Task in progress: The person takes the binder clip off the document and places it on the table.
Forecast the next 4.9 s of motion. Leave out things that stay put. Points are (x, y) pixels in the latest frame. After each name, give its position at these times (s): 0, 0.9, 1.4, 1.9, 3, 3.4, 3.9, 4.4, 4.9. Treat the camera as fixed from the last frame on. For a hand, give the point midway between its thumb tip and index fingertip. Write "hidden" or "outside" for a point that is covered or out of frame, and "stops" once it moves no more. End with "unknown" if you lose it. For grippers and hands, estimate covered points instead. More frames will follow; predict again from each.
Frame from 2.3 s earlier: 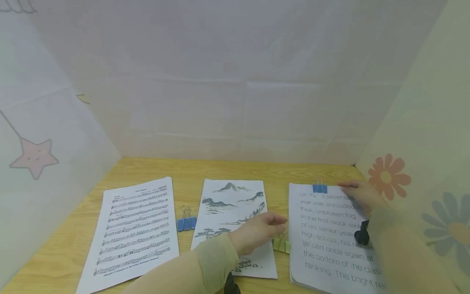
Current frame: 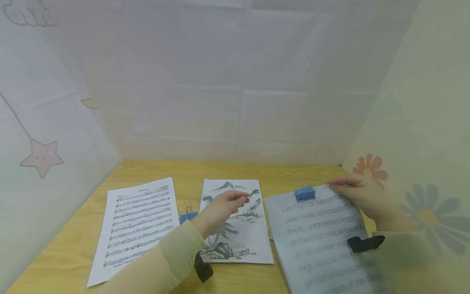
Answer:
stack of printed text pages: (323, 247) (276, 249) (263, 253) (260, 253) (254, 252) (254, 252) (254, 252) (256, 253) (273, 252)
blue binder clip: (305, 193) (262, 195) (251, 199) (250, 200) (249, 198) (249, 198) (247, 194) (239, 183) (235, 182)
left hand: (252, 199) (250, 178) (259, 188) (261, 190) (260, 187) (259, 187) (257, 182) (247, 172) (240, 172)
right hand: (334, 186) (290, 191) (279, 196) (279, 198) (278, 196) (277, 197) (277, 198) (279, 200) (296, 201)

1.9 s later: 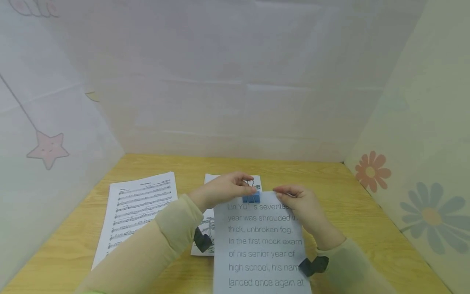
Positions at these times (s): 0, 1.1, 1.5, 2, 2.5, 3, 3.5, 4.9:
stack of printed text pages: (260, 249) (254, 247) (254, 247) (254, 248) (256, 249) (273, 248) (307, 247) (341, 232)
blue binder clip: (251, 196) (250, 194) (250, 194) (248, 190) (241, 179) (236, 178) (240, 188) (279, 233)
left hand: (262, 186) (261, 183) (260, 183) (258, 178) (248, 168) (241, 168) (247, 178) (290, 222)
right hand: (280, 194) (279, 193) (278, 193) (278, 195) (280, 197) (297, 197) (330, 196) (361, 182)

